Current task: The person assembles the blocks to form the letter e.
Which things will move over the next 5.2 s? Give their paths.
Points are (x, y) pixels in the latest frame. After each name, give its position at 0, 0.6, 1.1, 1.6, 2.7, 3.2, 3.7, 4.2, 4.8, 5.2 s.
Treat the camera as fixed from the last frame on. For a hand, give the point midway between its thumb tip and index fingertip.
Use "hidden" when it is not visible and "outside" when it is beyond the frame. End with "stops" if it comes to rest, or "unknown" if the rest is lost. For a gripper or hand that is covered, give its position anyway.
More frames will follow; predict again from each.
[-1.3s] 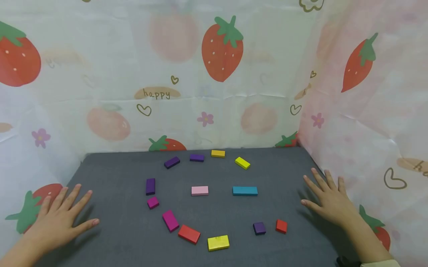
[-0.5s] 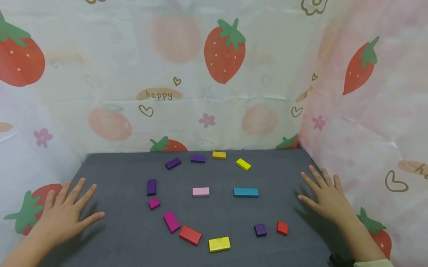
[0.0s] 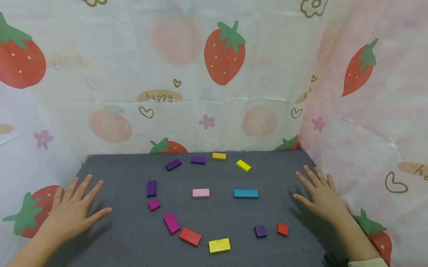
long blue block: (246, 194) (246, 194) (246, 194) (246, 194) (246, 194) (246, 194) (246, 193) (245, 193) (242, 190) (235, 188)
left hand: (112, 191) (127, 185) (145, 177) (162, 174) (198, 180) (205, 184) (207, 188) stops
right hand: (287, 181) (281, 178) (275, 177) (265, 176) (244, 181) (239, 183) (235, 187) (236, 188) (233, 186) (227, 184)

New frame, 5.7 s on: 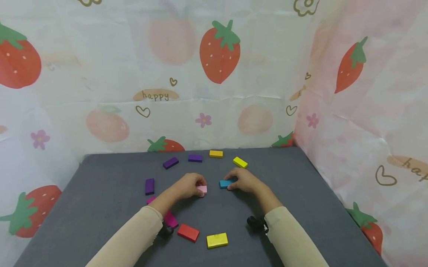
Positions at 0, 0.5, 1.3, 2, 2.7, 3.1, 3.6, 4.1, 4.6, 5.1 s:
light pink block: (201, 189) (206, 185) (214, 184) stops
left hand: (204, 186) (208, 182) (216, 181) stops
right hand: (223, 181) (223, 180) (223, 180) (223, 180) (222, 178) (227, 167) (236, 157) stops

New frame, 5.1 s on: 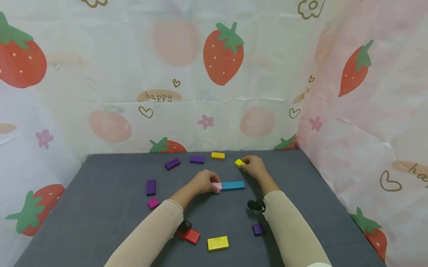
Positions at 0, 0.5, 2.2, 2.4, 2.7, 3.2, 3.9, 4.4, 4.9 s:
small bright yellow block: (241, 164) (239, 166) (240, 174) stops
right hand: (236, 160) (235, 162) (235, 169) (235, 169) (235, 169) (235, 169) (227, 155) (221, 154) (217, 154)

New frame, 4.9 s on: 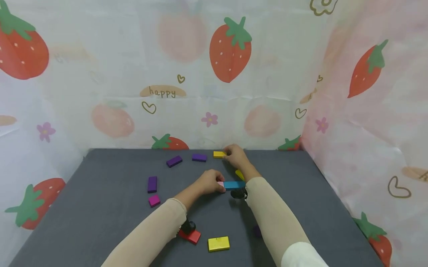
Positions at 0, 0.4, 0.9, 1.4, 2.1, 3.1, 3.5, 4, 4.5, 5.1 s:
golden yellow block: (220, 154) (220, 155) (220, 156) (221, 155) (226, 160) (228, 167) stops
right hand: (220, 152) (218, 152) (218, 153) (219, 152) (224, 157) (225, 164) (225, 163) (225, 164) (225, 164) (228, 161)

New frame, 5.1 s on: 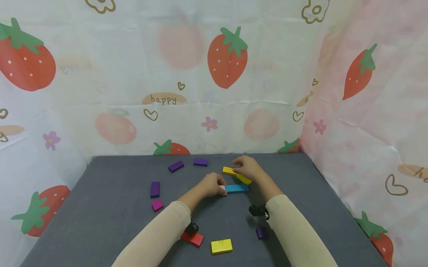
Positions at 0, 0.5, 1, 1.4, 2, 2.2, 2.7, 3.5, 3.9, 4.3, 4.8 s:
left hand: (224, 186) (224, 186) (224, 186) (224, 186) (224, 186) (224, 186) (224, 186) (213, 163) (202, 157) (198, 157) (199, 159)
right hand: (229, 165) (234, 170) (236, 175) stops

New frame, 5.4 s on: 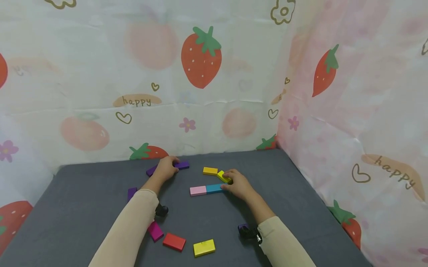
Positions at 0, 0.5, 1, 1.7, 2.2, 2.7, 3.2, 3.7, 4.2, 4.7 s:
purple rectangular block: (181, 165) (183, 163) (188, 168) (193, 172) stops
left hand: (179, 162) (179, 160) (184, 164) (190, 168) stops

